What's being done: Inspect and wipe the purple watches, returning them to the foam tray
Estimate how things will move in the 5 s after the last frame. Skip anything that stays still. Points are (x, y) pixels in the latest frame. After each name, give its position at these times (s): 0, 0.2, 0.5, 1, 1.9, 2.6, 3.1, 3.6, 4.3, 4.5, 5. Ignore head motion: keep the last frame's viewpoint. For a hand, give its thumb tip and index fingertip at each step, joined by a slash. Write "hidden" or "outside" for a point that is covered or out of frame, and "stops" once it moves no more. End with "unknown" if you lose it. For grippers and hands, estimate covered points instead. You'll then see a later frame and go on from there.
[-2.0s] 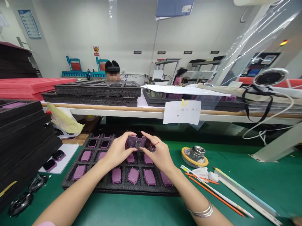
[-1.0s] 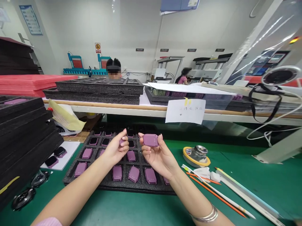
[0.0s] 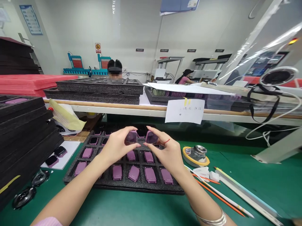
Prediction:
purple smartwatch body: (132, 136) (131, 138) (133, 136) (130, 139) (126, 168) (129, 172) (128, 168) (134, 159) (135, 159) (133, 161) (132, 163)
purple smartwatch body: (151, 137) (154, 137) (151, 135) (145, 142) (131, 165) (134, 170) (133, 167) (139, 159) (141, 159) (140, 162) (138, 164)
purple smartwatch body: hidden hidden hidden hidden hidden (157, 143) (140, 157) (145, 160) (146, 161) (145, 163) (144, 165)
purple smartwatch body: hidden hidden hidden hidden (130, 143) (138, 149) (145, 155) (151, 160) (151, 163) (151, 164) (150, 166)
left hand: (139, 144)/(138, 131) (141, 146)/(137, 134) (140, 140)/(138, 132) (139, 143)/(134, 138) (128, 153)/(136, 160) (134, 156)/(140, 165) (131, 151)/(140, 159) (139, 141)/(148, 155) (147, 157)/(153, 162) (152, 177)/(155, 163) (152, 176)/(152, 163)
right hand: (146, 142)/(147, 127) (145, 142)/(148, 127) (149, 137)/(147, 125) (141, 148)/(141, 130) (131, 144)/(129, 142) (152, 143)/(153, 140) (143, 160)/(139, 144) (135, 167)/(135, 138) (133, 171)/(138, 139) (133, 173)/(138, 139) (131, 175)/(137, 137)

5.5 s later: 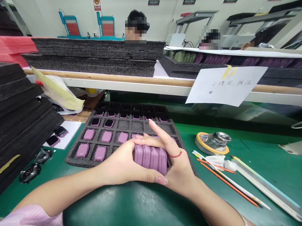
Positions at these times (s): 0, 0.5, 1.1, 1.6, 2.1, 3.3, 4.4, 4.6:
purple smartwatch body: (139, 155) (139, 161) (144, 159) (143, 154) (143, 156) (136, 158) (138, 166) (142, 165)
purple smartwatch body: (147, 157) (147, 160) (152, 157) (152, 156) (151, 156) (144, 161) (147, 165) (150, 162)
purple smartwatch body: (155, 159) (155, 160) (161, 157) (161, 158) (160, 158) (153, 164) (156, 165) (159, 161)
purple smartwatch body: (163, 161) (163, 162) (168, 159) (170, 161) (169, 160) (162, 166) (164, 166) (167, 162)
left hand: (170, 180)/(167, 155) (166, 175)/(164, 151) (163, 180)/(164, 133) (169, 171)/(168, 155) (165, 188)/(162, 148) (172, 186)/(172, 157) (161, 172)/(168, 157) (164, 181)/(169, 146)
right hand: (136, 169)/(147, 122) (188, 135)/(166, 112) (138, 171)/(154, 116) (141, 164)/(167, 112) (140, 166)/(165, 112) (139, 171)/(161, 128) (167, 150)/(142, 124) (137, 175)/(150, 117)

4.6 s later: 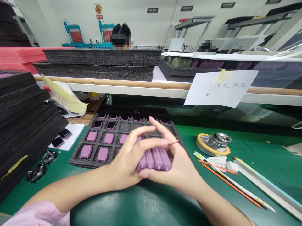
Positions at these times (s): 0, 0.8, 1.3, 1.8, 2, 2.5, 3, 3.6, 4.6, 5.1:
purple smartwatch body: (142, 163) (132, 150) (131, 148) (129, 148) (129, 149) (132, 146) (132, 148) (128, 145) (135, 149) (124, 132)
purple smartwatch body: (150, 159) (138, 150) (136, 150) (134, 150) (134, 151) (137, 148) (137, 151) (132, 143) (140, 147) (130, 129)
purple smartwatch body: (158, 159) (143, 151) (140, 151) (138, 152) (139, 153) (143, 152) (140, 155) (136, 139) (146, 146) (154, 127)
purple smartwatch body: (166, 159) (151, 150) (151, 153) (148, 153) (149, 154) (150, 155) (149, 154) (166, 126) (165, 130) hidden
left hand: (162, 177)/(167, 145) (146, 139)/(160, 146) (141, 141)/(159, 144) (138, 140)/(160, 149) (139, 141)/(159, 145) (146, 146)/(154, 146) (140, 138)/(159, 149) (136, 128)/(141, 134) (146, 131)/(151, 144) (131, 116)/(135, 123)
right hand: (138, 172)/(149, 118) (153, 159)/(159, 156) (166, 153)/(171, 137) (147, 164)/(152, 132) (176, 153)/(184, 138) (149, 169)/(145, 147) (148, 162)/(149, 140) (165, 126)/(164, 121) (143, 151)/(141, 130) (147, 132)/(150, 117)

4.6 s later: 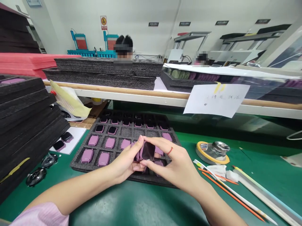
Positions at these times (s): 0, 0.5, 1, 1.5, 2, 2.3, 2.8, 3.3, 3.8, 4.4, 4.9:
purple smartwatch body: (138, 154) (126, 137) (127, 136) (127, 136) (127, 136) (125, 136) (126, 134) (127, 134) (129, 134) (134, 156) (138, 160)
purple smartwatch body: (142, 153) (132, 135) (134, 135) (134, 134) (133, 134) (133, 134) (132, 131) (134, 133) (136, 132) (140, 153) (143, 158)
purple smartwatch body: (149, 151) (156, 134) (154, 134) (158, 133) (155, 134) (153, 136) (151, 139) (161, 131) (153, 136) (150, 151) (151, 157)
left hand: (149, 137)/(153, 150) (134, 122)/(137, 128) (136, 128)/(138, 128) (137, 135)/(138, 128) (138, 134)/(137, 129) (144, 135)/(142, 132) (144, 135)/(140, 133) (141, 129)/(140, 131) (147, 136)/(143, 131) (145, 134)/(151, 152) (150, 141)/(155, 154)
right hand: (145, 157)/(144, 136) (149, 138)/(152, 123) (148, 139)/(150, 125) (157, 133)/(154, 123) (149, 138)/(151, 125) (150, 139)/(147, 128) (161, 131)/(143, 136) (150, 137)/(157, 122) (152, 135)/(149, 124) (144, 158)/(144, 139) (163, 143)/(166, 148)

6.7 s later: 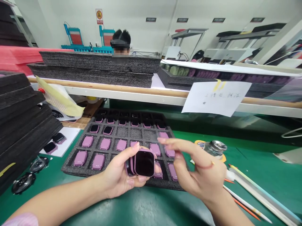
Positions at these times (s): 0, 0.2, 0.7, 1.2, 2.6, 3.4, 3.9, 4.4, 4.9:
purple smartwatch body: (130, 165) (132, 167) (134, 168) (131, 166) (137, 175) (134, 164) (131, 169) (131, 168) (134, 170)
purple smartwatch body: (135, 164) (137, 166) (139, 167) (135, 165) (144, 171) (144, 161) (143, 163) (142, 162) (142, 166)
purple smartwatch body: (145, 163) (148, 166) (148, 166) (146, 164) (149, 134) stops
left hand: (141, 142)/(152, 159) (143, 143)/(154, 160) (144, 145)/(159, 161) (142, 143)/(156, 160) (152, 153)/(155, 166) (140, 137)/(154, 157) (138, 139)/(155, 157) (140, 140)/(154, 164) (145, 147)/(149, 164)
right hand: (175, 157)/(166, 151) (156, 158)/(151, 145) (172, 143)/(178, 132) (173, 169)/(163, 160) (148, 131)/(147, 127) (165, 146)/(166, 151) (138, 174)/(142, 148) (176, 184)/(157, 170) (141, 177)/(143, 153)

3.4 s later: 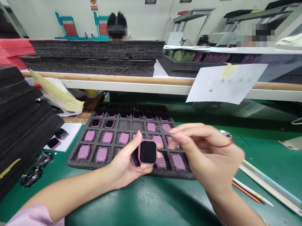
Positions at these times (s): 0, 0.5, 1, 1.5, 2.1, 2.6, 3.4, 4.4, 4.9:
purple smartwatch body: (137, 156) (134, 160) (134, 160) (137, 161) (137, 161) (144, 176) (149, 153) (148, 155) (149, 162)
purple smartwatch body: (148, 152) (147, 154) (146, 154) (146, 157) (150, 157) (136, 126) stops
left hand: (143, 129)/(157, 148) (141, 130)/(159, 148) (143, 131)/(158, 154) (148, 138)/(152, 155) (150, 135)/(156, 153) (148, 139)/(155, 184) (145, 130)/(157, 148) (147, 131)/(157, 154) (147, 136)/(156, 156)
right hand: (169, 136)/(171, 141) (142, 166)/(145, 140) (183, 174)/(162, 161) (145, 168)/(147, 145) (150, 163)/(149, 139) (136, 125)/(135, 119) (175, 132)/(177, 140) (185, 175)/(165, 164) (143, 168)/(144, 142)

